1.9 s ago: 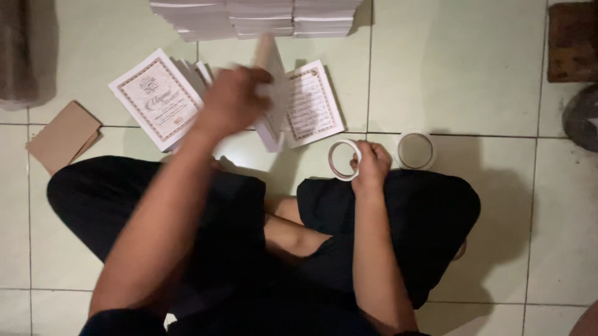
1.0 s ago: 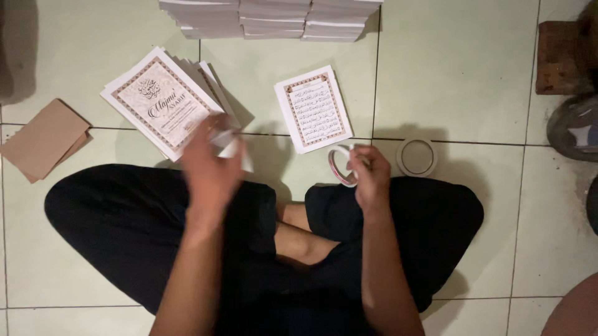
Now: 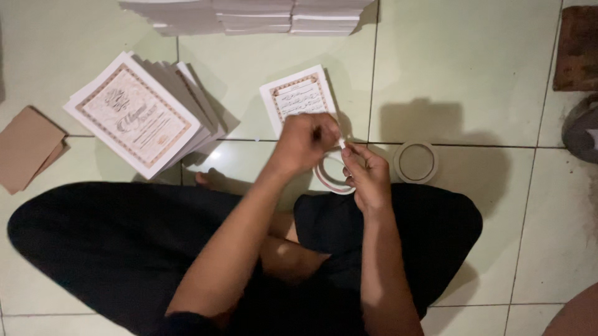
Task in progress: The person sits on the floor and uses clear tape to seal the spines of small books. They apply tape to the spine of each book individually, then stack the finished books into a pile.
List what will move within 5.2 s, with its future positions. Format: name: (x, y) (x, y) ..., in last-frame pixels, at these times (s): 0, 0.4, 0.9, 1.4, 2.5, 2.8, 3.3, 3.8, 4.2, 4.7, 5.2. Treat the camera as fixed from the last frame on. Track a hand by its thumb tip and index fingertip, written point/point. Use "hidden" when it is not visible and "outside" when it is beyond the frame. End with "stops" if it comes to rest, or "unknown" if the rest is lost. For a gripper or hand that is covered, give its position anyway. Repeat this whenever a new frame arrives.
white tape roll: (335, 174) (342, 166) (336, 172) (336, 172) (338, 166) (340, 168) (353, 172) (357, 172) (354, 170) stops
small white book with ornate border: (299, 101) (299, 101) (299, 101) (299, 101) (299, 101) (299, 101) (299, 101) (300, 120) (284, 76) (87, 94) (130, 115)
left hand: (338, 140)/(342, 137) (314, 80)/(322, 82) (315, 71)/(322, 78) (310, 75)/(322, 78) (321, 88)/(324, 82) (343, 129)/(338, 96) (347, 148)/(342, 112) (336, 144)/(332, 136) (275, 101)/(295, 91) (91, 162)/(55, 167) (160, 167)/(82, 175)
right hand: (345, 155)/(347, 152) (347, 149)/(345, 148) (346, 152)/(343, 155) (348, 152)/(345, 157) (345, 149)/(346, 146) (345, 152)/(347, 150) (358, 154)/(357, 153) (377, 154)/(378, 154) (373, 155)/(372, 157) (370, 154)/(370, 156) (367, 157)/(367, 154)

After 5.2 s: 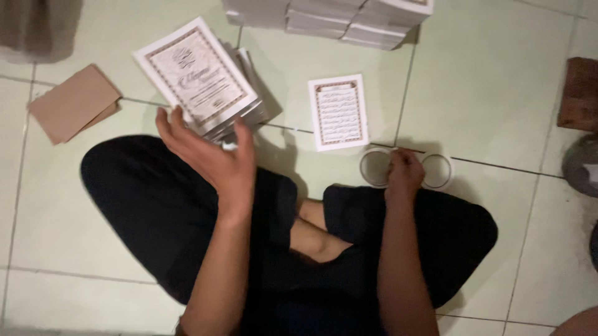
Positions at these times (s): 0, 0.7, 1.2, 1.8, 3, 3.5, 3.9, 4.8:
white tape roll: (377, 167) (372, 159) (378, 162) (376, 163) (356, 169) stops
left hand: (238, 122)/(180, 113) (375, 164)/(374, 136) (374, 172)/(379, 154) (371, 165)/(378, 157) (368, 89)/(376, 83) (355, 82)/(370, 80) (367, 84)/(369, 84) (370, 81)/(373, 79)
right hand: (394, 158)/(395, 156) (375, 165)/(376, 156) (369, 170)/(382, 156) (368, 167)/(378, 159) (370, 154)/(366, 155) (371, 154)/(367, 157) stops

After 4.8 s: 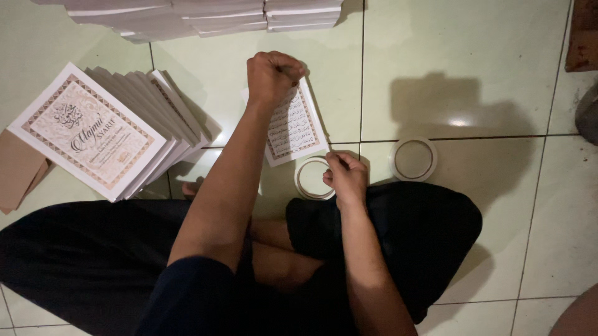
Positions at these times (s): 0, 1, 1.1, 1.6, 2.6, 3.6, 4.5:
white tape roll: (315, 178) (315, 179) (314, 180) (314, 178) (315, 182) (332, 175) (349, 180)
small white book with ornate border: (292, 123) (292, 123) (292, 123) (292, 123) (292, 123) (281, 126) (274, 131)
left hand: (304, 74)/(306, 71) (286, 79)/(303, 78) (308, 70)/(304, 66) (325, 146)/(314, 105) (330, 159)/(326, 127) (323, 173)/(327, 134) (309, 173)/(311, 143)
right hand: (330, 159)/(330, 163) (331, 158)/(330, 165) (329, 158)/(327, 164) (327, 160)/(326, 161) (328, 165)/(328, 166) (349, 155)/(346, 161) (372, 168)/(372, 174)

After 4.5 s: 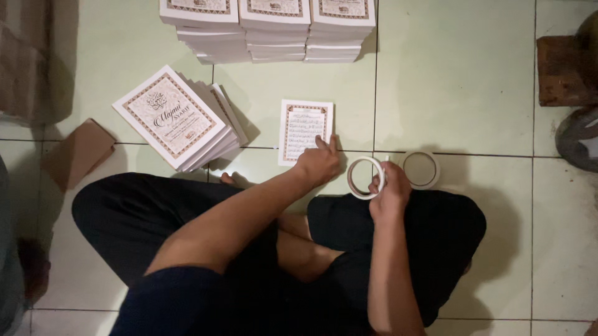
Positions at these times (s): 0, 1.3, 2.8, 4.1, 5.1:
white tape roll: (365, 177) (360, 179) (324, 212) (385, 170) (385, 170)
small white book with ornate border: (306, 133) (167, 117) (172, 123) (181, 123) hidden
stack of small white books: hidden hidden hidden (180, 125) (314, 150)
left hand: (332, 170)/(335, 146) (194, 163)/(157, 145) (298, 199)/(297, 198) (168, 115)/(174, 123) (285, 188)/(277, 119)
right hand: (385, 167)/(385, 173) (368, 168)/(367, 168) (316, 210)/(322, 188) (196, 141)/(197, 143) (330, 192)/(365, 132)

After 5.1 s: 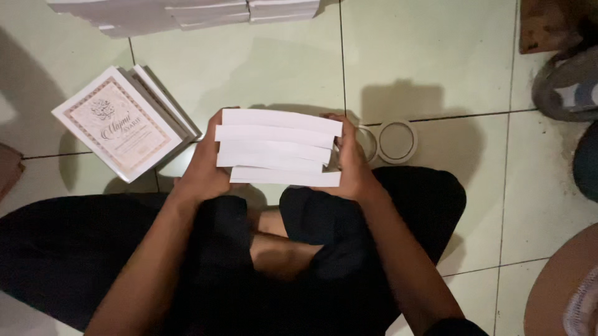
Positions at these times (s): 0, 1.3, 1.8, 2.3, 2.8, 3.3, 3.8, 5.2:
stack of small white books: (279, 147) (279, 146) (278, 147) (277, 144) (277, 146) (274, 128) (275, 157) (279, 152)
left hand: (255, 190)/(232, 116) (249, 182)/(224, 120) (250, 187)/(227, 117) (255, 182)/(234, 117) (251, 184)/(227, 114) (253, 171)/(225, 106) (239, 200)/(221, 133) (256, 193)/(230, 125)
right hand: (301, 191)/(331, 121) (313, 173)/(325, 111) (312, 176)/(323, 112) (305, 175)/(320, 109) (303, 176)/(318, 110) (289, 169)/(323, 102) (296, 189)/(315, 121) (304, 187)/(322, 119)

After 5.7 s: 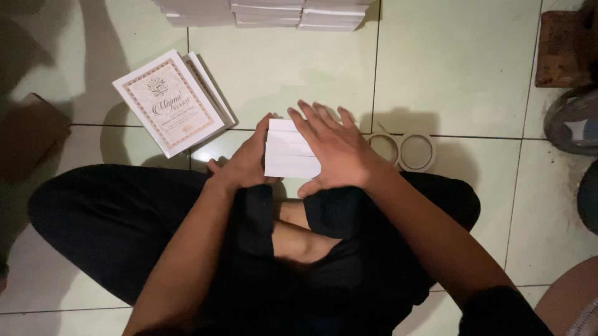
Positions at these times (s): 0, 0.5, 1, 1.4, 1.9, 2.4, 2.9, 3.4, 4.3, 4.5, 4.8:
stack of small white books: (304, 149) (304, 135) (332, 127) (321, 139) (318, 146) (320, 141) (322, 139) (322, 139) (330, 129) (331, 130) (326, 137)
left hand: (284, 189)/(270, 119) (292, 177)/(272, 115) (314, 155)/(268, 138) (345, 177)/(298, 143) (328, 171)/(294, 148) (314, 181)/(312, 165) (313, 186)/(312, 168) (312, 194)/(315, 171) (305, 191)/(295, 146) (329, 160)/(308, 136) (331, 140)/(291, 140)
right hand: (301, 204)/(290, 116) (308, 172)/(294, 108) (317, 159)/(351, 97) (299, 169)/(332, 114) (304, 171)/(331, 113) (321, 155)/(335, 100) (326, 151)/(338, 103) (328, 149)/(340, 100) (325, 149)/(337, 103) (327, 148)/(337, 101) (325, 146)/(332, 109)

